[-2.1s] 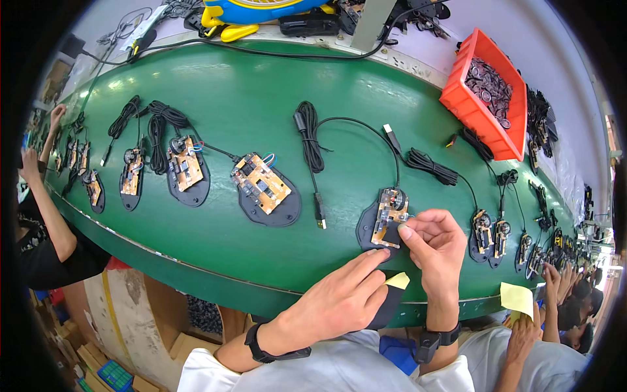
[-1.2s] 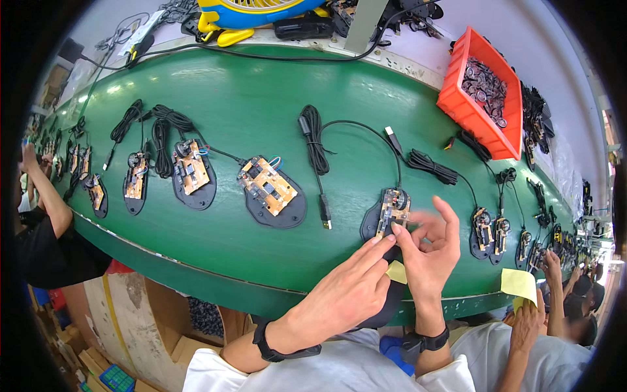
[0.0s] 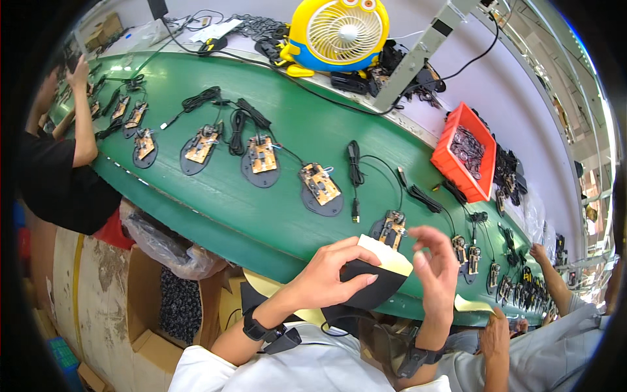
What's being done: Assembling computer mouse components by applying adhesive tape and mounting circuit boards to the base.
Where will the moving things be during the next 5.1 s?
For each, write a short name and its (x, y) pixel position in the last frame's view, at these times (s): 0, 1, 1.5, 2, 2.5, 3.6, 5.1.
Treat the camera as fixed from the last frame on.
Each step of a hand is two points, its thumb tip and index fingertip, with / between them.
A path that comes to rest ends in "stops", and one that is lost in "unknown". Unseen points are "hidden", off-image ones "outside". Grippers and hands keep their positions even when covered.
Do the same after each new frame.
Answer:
black tape sheet with yellow backing: (378, 273) (301, 274) (336, 292) (337, 284) (348, 295) (328, 293) (323, 280)
left hand: (370, 279)/(375, 266) (310, 282)/(303, 242) (335, 303)/(344, 274) (334, 300)/(337, 270) (342, 298)/(343, 284) (337, 290)/(330, 278) (329, 271)/(318, 264)
right hand: (404, 259)/(419, 227) (334, 282)/(337, 272) (357, 305)/(368, 283) (359, 304)/(371, 287) (358, 300)/(374, 281) (333, 292)/(333, 276) (396, 222)/(404, 217)

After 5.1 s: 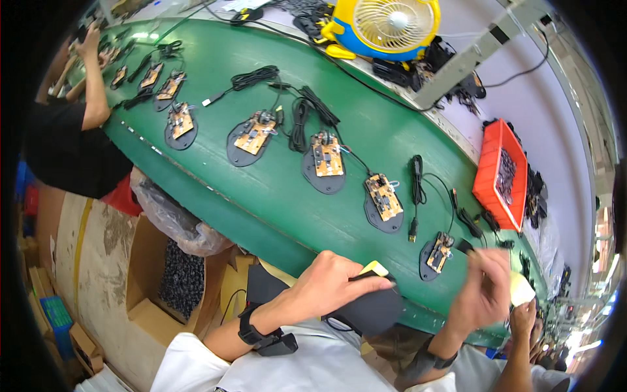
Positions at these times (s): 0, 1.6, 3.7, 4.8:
red plastic parts bin: (502, 174) (502, 174) (501, 157) (464, 112)
small black tape piece: (464, 246) (387, 215) (385, 224) (385, 224)
left hand: (383, 289)/(371, 280) (380, 287)/(362, 267) (378, 280)/(367, 259) (380, 285)/(372, 263)
right hand: (457, 256)/(468, 257) (391, 223)/(393, 217) (481, 146)/(507, 137) (449, 124)/(452, 113)

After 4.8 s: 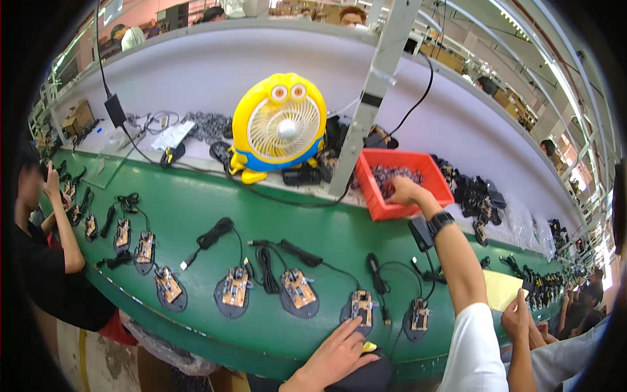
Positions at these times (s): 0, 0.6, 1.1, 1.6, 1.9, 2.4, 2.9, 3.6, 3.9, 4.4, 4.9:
black tape sheet with yellow backing: (372, 364) (367, 375) (365, 373) (330, 361) (357, 381) (358, 375) (344, 371) (327, 380) (330, 372) (322, 371) (315, 369)
mouse scroll wheel: hidden hidden (374, 290) (368, 300) stops
left hand: (378, 357)/(365, 345) (371, 368)/(358, 356) (370, 368)/(356, 356) (330, 350)/(310, 342) (360, 370)/(339, 361) (367, 367)/(348, 356) (345, 375)/(333, 363) (315, 384)/(320, 373) outside/(318, 365) outside/(294, 341) (313, 388)/(315, 365)
right hand: (389, 195)/(388, 183) (385, 191)/(384, 183) (373, 293)/(369, 278) (369, 309)/(372, 291) (370, 310)/(371, 293) (375, 309)/(369, 269) (361, 356)/(366, 319) (339, 390)/(344, 346) (340, 390)/(354, 355) (337, 388)/(350, 367) (330, 386)/(339, 365)

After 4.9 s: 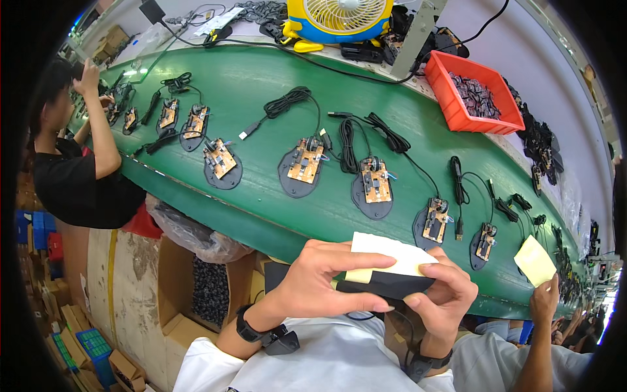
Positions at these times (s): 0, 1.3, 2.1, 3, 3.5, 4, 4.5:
black tape sheet with yellow backing: (387, 269) (383, 277) (377, 281) (364, 278) (355, 297) (349, 284) (351, 285)
small black tape piece: hidden hidden hidden (391, 277) (421, 221) (380, 197) (370, 203)
left hand: (378, 293)/(391, 262) (374, 284)/(390, 267) (377, 285)/(382, 271) (360, 244)/(346, 255) (366, 270)/(344, 265) (365, 260)/(346, 249) (367, 261)/(346, 251)
right hand: (397, 293)/(416, 268) (391, 289)/(396, 275) (389, 281)/(395, 262) (399, 273)/(404, 274) (428, 222)/(435, 217) (390, 195)/(389, 188) (378, 200)/(376, 193)

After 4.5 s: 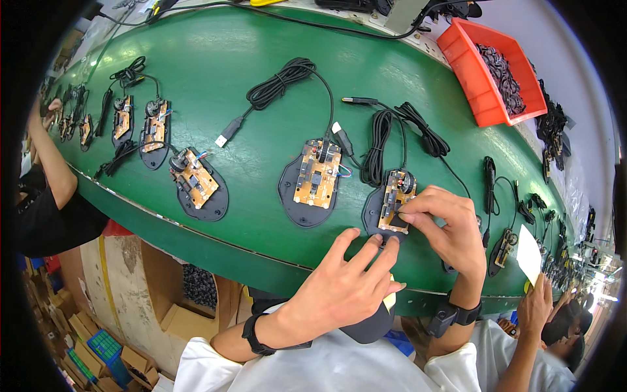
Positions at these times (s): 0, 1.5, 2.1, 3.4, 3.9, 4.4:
black tape sheet with yellow backing: (376, 315) (378, 309) (368, 319) (331, 308) (355, 335) (311, 375)
small black tape piece: hidden hidden hidden (459, 306) (398, 295) (363, 319)
left hand: (392, 286)/(370, 277) (393, 269)/(371, 261) (352, 295)/(343, 288) (316, 264)/(297, 271) (332, 318)/(336, 308) (329, 319)/(340, 292)
right hand: (408, 216)/(406, 208) (411, 206)/(437, 163) (402, 300)/(404, 258) (468, 302)/(485, 297) (394, 295)/(436, 277) (361, 316)/(387, 304)

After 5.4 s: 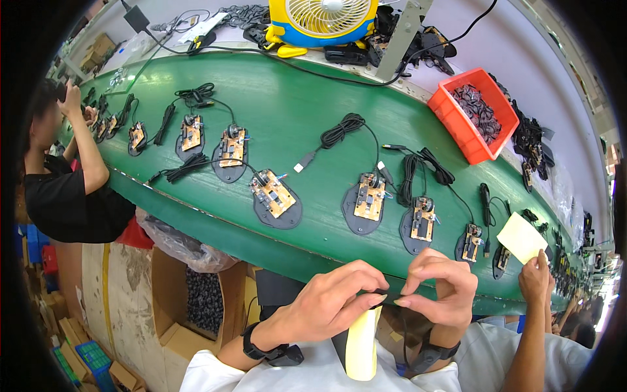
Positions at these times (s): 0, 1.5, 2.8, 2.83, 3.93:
black tape sheet with yellow backing: (359, 343) (349, 306) (341, 300) (342, 301) (326, 313)
small black tape piece: (395, 299) (374, 211) (377, 209) (378, 210) (367, 206)
small black tape piece: (377, 291) hidden hidden hidden (356, 250)
left hand: (377, 298)/(372, 292) (371, 268)/(352, 264) (370, 261)/(354, 247) (370, 261)/(354, 247) (351, 283)/(341, 250)
right hand: (395, 302)/(408, 271) (381, 212)/(380, 197) (381, 215)/(403, 167) (380, 218)/(402, 167) (375, 246)/(392, 193)

